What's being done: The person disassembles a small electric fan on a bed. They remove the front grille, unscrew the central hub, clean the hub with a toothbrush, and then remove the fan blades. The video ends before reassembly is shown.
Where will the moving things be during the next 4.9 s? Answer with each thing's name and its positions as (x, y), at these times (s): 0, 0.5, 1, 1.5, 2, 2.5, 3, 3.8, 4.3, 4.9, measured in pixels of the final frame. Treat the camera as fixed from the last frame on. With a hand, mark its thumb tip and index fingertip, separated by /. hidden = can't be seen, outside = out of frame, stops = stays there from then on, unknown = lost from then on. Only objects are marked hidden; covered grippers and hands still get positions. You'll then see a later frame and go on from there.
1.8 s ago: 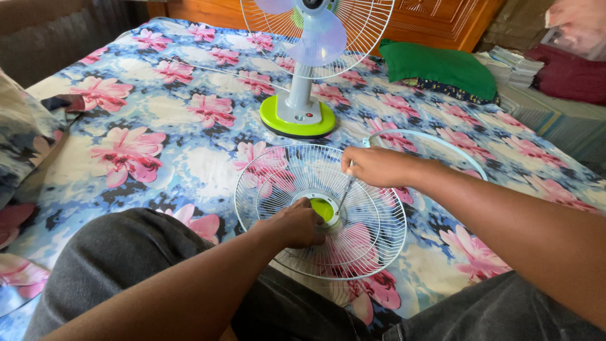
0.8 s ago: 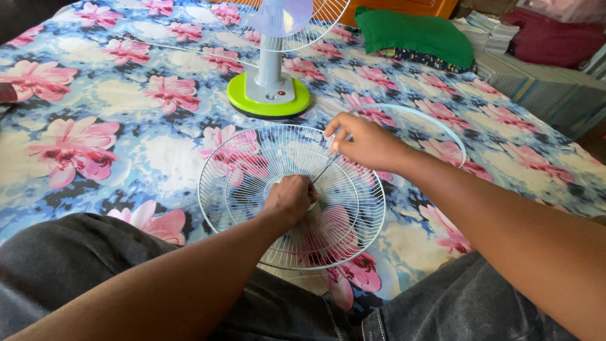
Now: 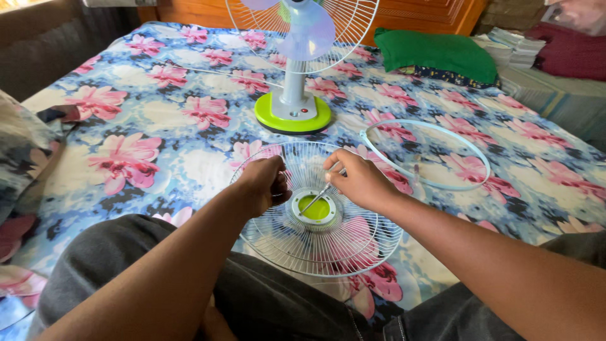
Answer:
clear-handled screwdriver: (325, 189) (316, 189) (306, 188) (302, 186) (302, 185) (306, 185) (307, 184) (324, 165) (324, 168) (315, 174)
left hand: (281, 170)/(277, 172) (288, 214)/(292, 207) (288, 220)/(295, 214) (289, 222)/(296, 213) (289, 221)/(295, 211) (291, 222)/(296, 212) (295, 218)/(296, 210) (295, 186)/(287, 198) (284, 184)/(287, 193) (306, 205)/(301, 192)
right hand: (327, 178)/(329, 169) (316, 174)/(323, 171) (305, 182)/(307, 169) (297, 172)/(300, 168) (304, 178)/(304, 168) (306, 169)/(315, 169) (311, 171)/(302, 162) (332, 154)/(333, 147) (331, 157)/(333, 152) (314, 159)/(321, 160)

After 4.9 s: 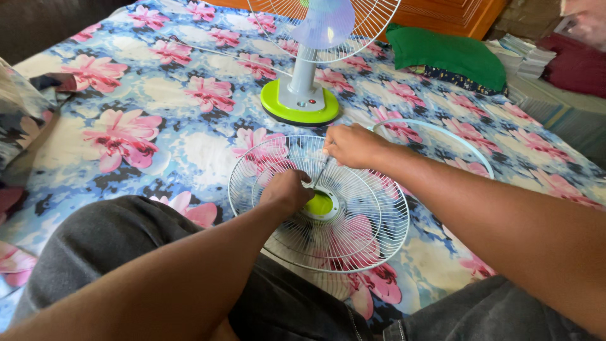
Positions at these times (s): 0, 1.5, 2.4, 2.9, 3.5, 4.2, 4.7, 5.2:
right hand: (326, 149)/(332, 151) (328, 148)/(337, 147) (320, 144)/(321, 144) (318, 143)/(323, 141) (319, 145)/(335, 151) (321, 152)/(325, 151) (321, 155)/(321, 149) (325, 156)/(315, 155)

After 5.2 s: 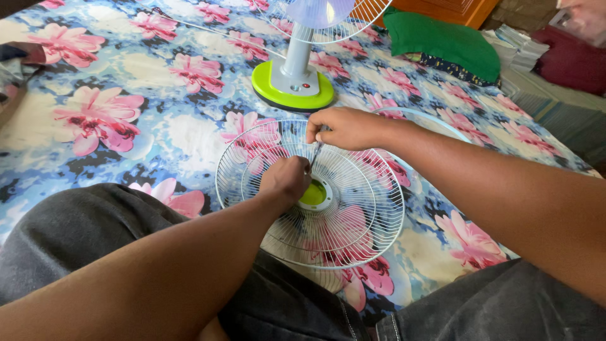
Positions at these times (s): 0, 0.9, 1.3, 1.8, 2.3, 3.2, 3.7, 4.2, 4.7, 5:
clear-handled screwdriver: (317, 150) (394, 161) (428, 241) (422, 230) (423, 229) (437, 218) (373, 190) (358, 205) (484, 192) (478, 205)
small metal screws: hidden (333, 168) (338, 174) (346, 184) (351, 184) (355, 199) hidden hidden hidden hidden
left hand: (309, 176)/(308, 171) (304, 134)/(342, 137) (317, 145)/(358, 149) (302, 145)/(354, 148) (320, 148)/(375, 170) (312, 149)/(365, 174) (308, 143)/(348, 167) (321, 139)/(368, 178) (323, 148)/(351, 172) (309, 151)/(323, 162)
right hand: (323, 143)/(312, 142) (359, 171)/(357, 167) (346, 187)/(349, 184) (351, 178)/(353, 182) (354, 194)/(359, 201) (356, 187)/(360, 197) (347, 201)/(348, 199) (342, 223)/(347, 215) (412, 153)/(417, 164) (438, 180)/(445, 189)

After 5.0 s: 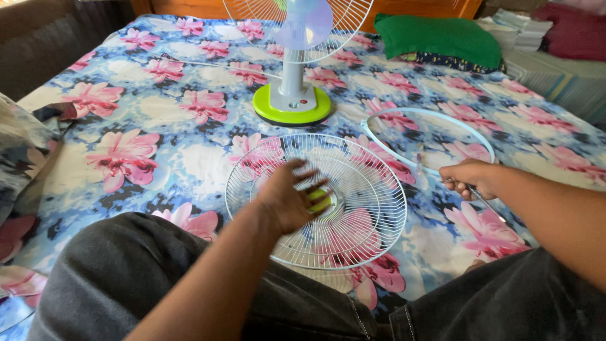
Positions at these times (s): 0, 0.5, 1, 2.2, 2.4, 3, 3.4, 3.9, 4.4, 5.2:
white wire front fan grille: (316, 201) (316, 201) (316, 192) (472, 131) (457, 129) (447, 136) stops
round lime-green hub cap: (319, 200) (319, 200) (315, 192) (317, 200) (321, 200) (303, 182) (316, 179) (322, 152) (343, 150) (343, 151)
clear-handled screwdriver: (476, 194) (469, 198) (466, 212) (475, 171) (463, 171) (306, 239) stops
purple and white toothbrush: (419, 163) (419, 163) (419, 163) (419, 163) (419, 163) (405, 162) (396, 161) (385, 160) (371, 132) (346, 133)
left hand: (305, 163)/(319, 171) (179, 129)/(189, 132) (245, 181)/(244, 184) (293, 196)/(283, 186) (321, 223)/(313, 177) (291, 168)/(292, 176) (291, 162)/(301, 171) (298, 157)/(307, 158) (328, 171)/(325, 149) (316, 161)/(328, 159)
right hand: (441, 175)/(448, 183) (444, 181)/(442, 188) (383, 191)/(398, 196) (486, 144)/(473, 155) (454, 146)/(444, 159) (390, 171)/(388, 169) (405, 165)/(406, 164) (383, 155)/(379, 157) (369, 155)/(377, 161) (367, 167)/(366, 162)

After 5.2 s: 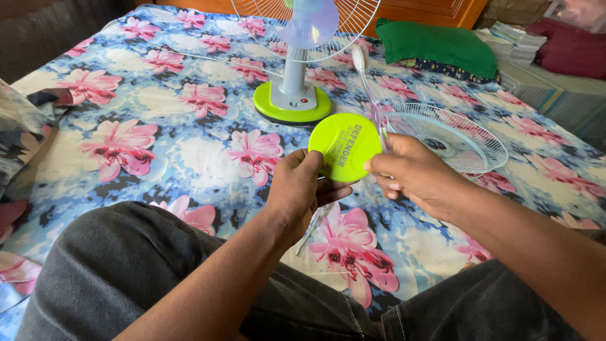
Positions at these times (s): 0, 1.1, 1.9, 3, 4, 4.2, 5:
round lime-green hub cap: (345, 148) (309, 142) (305, 159) (332, 157) (341, 146) stops
purple and white toothbrush: (374, 106) (363, 146) (343, 168) (384, 147) (359, 127) stops
left hand: (318, 156)/(330, 155) (289, 138)/(300, 132) (282, 143)/(288, 142) (313, 125)/(332, 133) (308, 136)/(313, 124) (304, 135)/(313, 124) (298, 133)/(313, 124)
right hand: (368, 163)/(367, 159) (373, 159)/(352, 144) (356, 180)/(336, 164) (375, 135)/(378, 154) (352, 163)/(346, 157) stops

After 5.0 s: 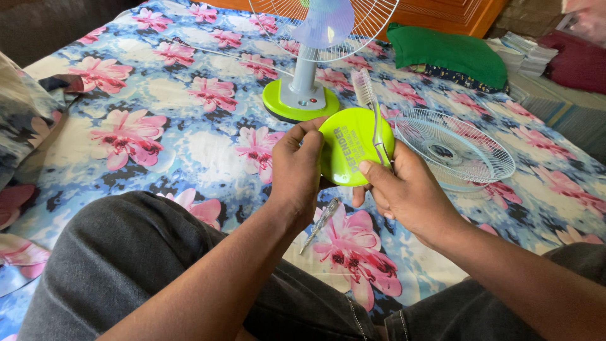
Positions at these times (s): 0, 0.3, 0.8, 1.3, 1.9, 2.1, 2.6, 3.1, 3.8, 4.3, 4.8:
round lime-green hub cap: (355, 147) (353, 148) (331, 135) (357, 161) (362, 170) (365, 172) (366, 174) (369, 180) (364, 185) (363, 177) (362, 179)
purple and white toothbrush: (378, 130) (383, 127) (384, 142) (396, 140) (392, 138) (394, 138) (395, 140) (390, 148) (387, 152) hidden hidden
left hand: (315, 132)/(330, 124) (310, 133)/(330, 128) (316, 125)/(319, 111) (344, 146)/(348, 136) (361, 155)/(362, 146) (362, 158)/(363, 148) (364, 161)/(365, 150) (370, 177)/(365, 150) (368, 175)/(364, 153) (339, 149)/(352, 153) (337, 141)/(355, 155)
right hand: (364, 164)/(358, 159) (369, 161)/(364, 162) (398, 151)/(403, 165) (401, 139)/(407, 161) (385, 168)/(386, 169) (386, 170)/(384, 170) (388, 173)/(387, 173) (381, 160)/(380, 181) (380, 172)/(381, 181) (482, 40)/(484, 45) (508, 3)/(504, 14)

